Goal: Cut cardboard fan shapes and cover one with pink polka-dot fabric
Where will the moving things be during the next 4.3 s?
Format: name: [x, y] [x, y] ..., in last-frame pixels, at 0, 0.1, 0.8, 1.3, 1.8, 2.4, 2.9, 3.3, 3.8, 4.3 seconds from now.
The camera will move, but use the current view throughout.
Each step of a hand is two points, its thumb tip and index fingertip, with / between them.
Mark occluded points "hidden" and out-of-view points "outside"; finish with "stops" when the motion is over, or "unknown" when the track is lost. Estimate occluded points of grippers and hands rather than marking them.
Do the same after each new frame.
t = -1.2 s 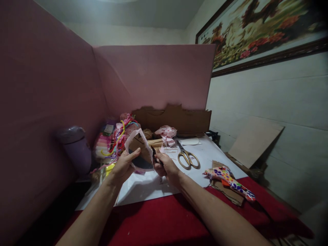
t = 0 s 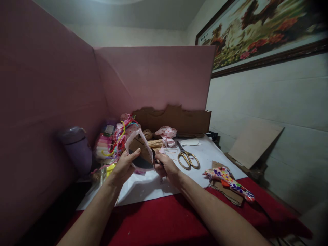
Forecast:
cardboard fan with pink polka-dot fabric: [140, 150] [140, 150] [140, 150] [138, 149] [138, 149] [138, 149] [134, 147] [133, 148] [134, 148] [136, 149]
small black thread snips: [156, 159] [156, 160] [157, 160] [156, 158] [156, 159] [155, 159] [160, 152] [155, 156] [155, 159] [155, 159]
left hand: [142, 149]/[141, 139] [142, 149]/[142, 139] [141, 149]/[141, 141] [139, 148]/[139, 139] [139, 148]/[139, 139] [139, 148]/[139, 139] [134, 146]/[134, 137] [133, 146]/[133, 138] [136, 147]/[136, 138] [137, 148]/[137, 139]
right hand: [155, 148]/[155, 161] [155, 148]/[156, 161] [156, 147]/[156, 161] [155, 148]/[154, 161] [155, 149]/[155, 161] [155, 148]/[154, 161] [155, 149]/[157, 153] [157, 147]/[151, 159] [155, 148]/[152, 164] [155, 148]/[152, 164]

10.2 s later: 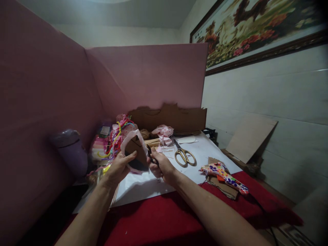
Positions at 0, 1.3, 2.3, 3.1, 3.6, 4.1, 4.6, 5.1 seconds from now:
left hand: [137, 152]/[139, 143] [141, 154]/[142, 148] [139, 152]/[141, 147] [139, 153]/[141, 146] [140, 155]/[142, 150] stops

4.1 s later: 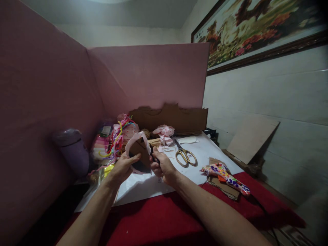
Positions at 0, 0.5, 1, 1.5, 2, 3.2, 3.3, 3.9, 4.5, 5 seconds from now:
cardboard fan with pink polka-dot fabric: [139, 152] [139, 152] [139, 154] [140, 153] [141, 155] [141, 156] stops
left hand: [142, 154]/[144, 150] [142, 154]/[144, 150] [142, 156]/[144, 150] [143, 156]/[145, 151] [144, 157]/[146, 151] [144, 160]/[146, 152] stops

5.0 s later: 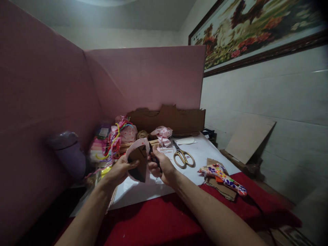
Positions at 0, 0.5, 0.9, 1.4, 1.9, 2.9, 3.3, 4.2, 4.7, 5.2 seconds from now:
small black thread snips: [154, 156] [154, 153] [156, 153] [157, 153] [158, 151] [161, 146] [157, 150] [157, 149] [153, 155] [152, 156]
left hand: [141, 162]/[143, 155] [141, 163]/[142, 158] [143, 165]/[146, 155] [143, 166]/[146, 150] [142, 167]/[146, 151] [139, 157]/[140, 146] [139, 157]/[139, 144] [129, 153]/[129, 141] [134, 156]/[133, 151] [129, 152]/[128, 149]
right hand: [153, 144]/[150, 158] [155, 143]/[153, 157] [156, 143]/[152, 156] [158, 141]/[155, 156] [157, 141]/[154, 154] [152, 146]/[158, 152] [148, 155]/[153, 153] [148, 163]/[149, 158] [145, 170]/[150, 166] [145, 171]/[151, 166]

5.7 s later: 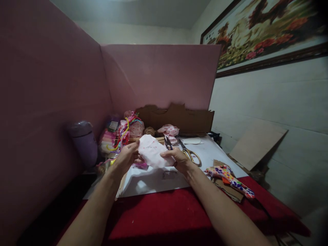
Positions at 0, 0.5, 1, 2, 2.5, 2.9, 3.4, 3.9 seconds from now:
cardboard fan with pink polka-dot fabric: [154, 152] [154, 151] [151, 151] [135, 143] [133, 142] [135, 143] [129, 141] [128, 140]
small black thread snips: [168, 143] [168, 144] [167, 145] [168, 145] [167, 155] [169, 156] [171, 158] [174, 160]
bare brown cardboard fan shape: [155, 157] [155, 157] [155, 157] [155, 157] [155, 157] [153, 157] [159, 145] [146, 162]
left hand: [142, 143]/[144, 147] [145, 148]/[144, 148] [148, 149]/[147, 151] [129, 143]/[127, 141] [127, 142]/[124, 141] [128, 142]/[126, 140] [124, 141]/[121, 139] [123, 141]/[119, 139]
right hand: [161, 156]/[160, 152] [162, 155]/[161, 152] [158, 153]/[160, 151] [167, 147]/[167, 148] [169, 157]/[168, 154] [166, 156]/[165, 153] [164, 149]/[163, 146] [155, 158]/[152, 160]

